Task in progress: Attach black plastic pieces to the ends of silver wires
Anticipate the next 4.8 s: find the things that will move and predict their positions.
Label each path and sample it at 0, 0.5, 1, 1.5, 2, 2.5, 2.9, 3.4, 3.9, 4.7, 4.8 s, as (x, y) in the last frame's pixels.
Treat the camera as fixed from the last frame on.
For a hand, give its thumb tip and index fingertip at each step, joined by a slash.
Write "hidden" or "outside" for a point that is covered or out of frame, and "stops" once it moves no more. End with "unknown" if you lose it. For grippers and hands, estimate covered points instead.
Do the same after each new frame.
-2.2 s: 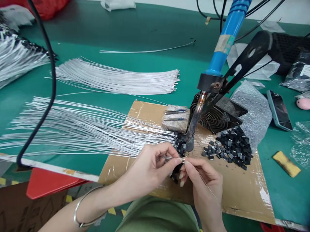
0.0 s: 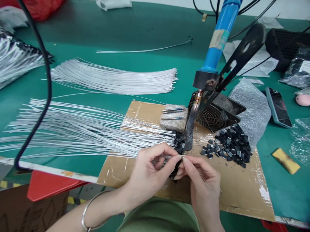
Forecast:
pair of silver-white wires: (166, 158) (168, 157) (168, 159) (168, 158) (168, 155) (169, 156) (167, 155) (167, 153) (168, 155) (168, 154) (168, 152)
thin solder wire: (207, 184) (207, 182) (210, 176) (210, 182) (242, 193) (237, 187) (244, 185) (224, 178) (215, 178) (216, 192) (214, 183)
small black plastic piece: hidden hidden hidden hidden hidden (213, 157) (214, 155) (196, 155) (184, 157) (183, 153) (183, 151)
left hand: (178, 155)/(177, 164) (178, 156)/(178, 165) (178, 156)/(178, 167) (176, 156)/(178, 164) (178, 154)/(178, 159) (178, 155)/(179, 160) (177, 154)/(177, 161) (178, 152)/(178, 158) (182, 155)/(180, 163) (181, 154)/(180, 161) (180, 152)/(180, 160)
right hand: (185, 160)/(181, 161) (187, 161)/(182, 161) (187, 162)/(184, 165) (188, 161)/(184, 162) (230, 162)/(206, 157) (216, 158)/(216, 157) (216, 157)/(216, 157) (196, 154)/(196, 156) (186, 153)/(185, 157) (204, 156)/(189, 151) (207, 159)/(197, 148)

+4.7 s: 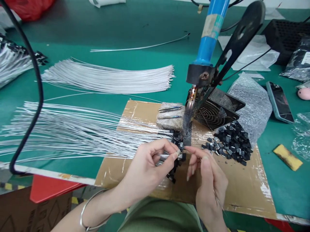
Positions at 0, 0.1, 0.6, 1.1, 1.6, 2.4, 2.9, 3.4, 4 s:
pair of silver-white wires: (165, 154) (164, 152) (164, 146) (165, 141) stops
thin solder wire: (215, 193) (213, 184) (208, 181) (209, 174) (210, 173) (209, 174) (208, 176) stops
small black plastic piece: (181, 153) (180, 151) (180, 145) (180, 139) stops
left hand: (178, 154)/(178, 161) (177, 152)/(177, 160) (177, 146)/(176, 152) (176, 140)/(177, 145) (176, 138)/(176, 143) (176, 138)/(176, 144) stops
right hand: (202, 155)/(187, 150) (206, 158)/(194, 147) (195, 157)/(194, 168) (190, 152)/(193, 160) (191, 150)/(194, 159) (190, 150)/(193, 159) (190, 151)/(192, 160) stops

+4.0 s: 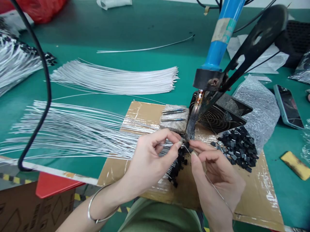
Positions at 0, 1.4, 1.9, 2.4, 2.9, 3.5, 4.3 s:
thin solder wire: (211, 184) (207, 185) (203, 185) stops
right hand: (192, 155)/(194, 164) (190, 158)/(191, 164) (189, 158)/(189, 163) stops

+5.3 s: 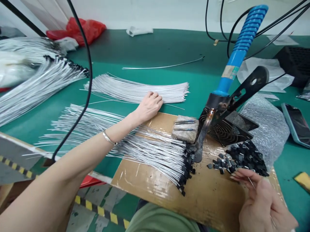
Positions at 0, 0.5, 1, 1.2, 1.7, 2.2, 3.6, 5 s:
pair of silver-white wires: hidden (112, 99) (114, 101) (114, 102) (115, 102) (106, 107) (183, 171) (178, 170)
thin solder wire: (253, 185) (251, 186) (258, 201) (262, 210) (263, 211) (259, 215) (226, 199) (225, 205)
left hand: (159, 102)/(163, 107) (153, 95)/(158, 97) (152, 100)/(159, 101) (155, 99)/(160, 100) (156, 93)/(158, 96) (144, 136)/(136, 139) (159, 161)/(167, 164) (191, 169)/(186, 177)

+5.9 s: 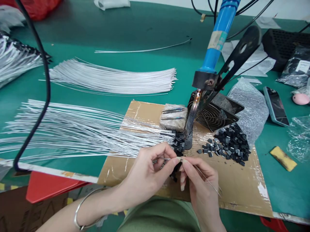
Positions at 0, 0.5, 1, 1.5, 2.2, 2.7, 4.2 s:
thin solder wire: (208, 180) (209, 178) (209, 178) (208, 179) (208, 179) (210, 174) (223, 186)
left hand: (182, 159)/(174, 167) (179, 160)/(173, 169) (177, 157)/(176, 165) (182, 156)/(176, 163) (180, 155)/(177, 163) (177, 156)/(177, 166) (179, 153)/(178, 159)
right hand: (184, 162)/(180, 163) (185, 162)/(180, 166) (187, 160)/(181, 163) (189, 159)/(183, 160) (185, 159)/(181, 159) (186, 160)/(184, 165) (201, 152)/(201, 154)

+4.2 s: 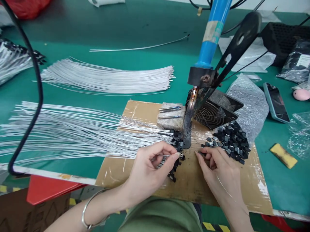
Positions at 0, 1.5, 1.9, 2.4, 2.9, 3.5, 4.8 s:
pair of silver-white wires: (166, 155) (166, 154) (166, 151) (165, 147) (165, 142) stops
thin solder wire: (223, 186) (213, 179) (214, 187) (210, 182) (208, 176) (209, 173) (208, 174)
small black plastic piece: (199, 151) (183, 155) (182, 151) (181, 145) (180, 140) (180, 138) (180, 138)
left hand: (177, 153)/(176, 159) (180, 154)/(178, 162) (180, 151)/(178, 158) (176, 147)/(176, 153) (177, 140)/(177, 146) (177, 137)/(177, 142) (176, 138)/(176, 143)
right hand: (199, 151)/(200, 153) (186, 152)/(185, 154) (203, 156)/(190, 144) (200, 157)/(197, 171) (190, 155)/(193, 163) (191, 149)/(193, 159) (191, 149)/(193, 158)

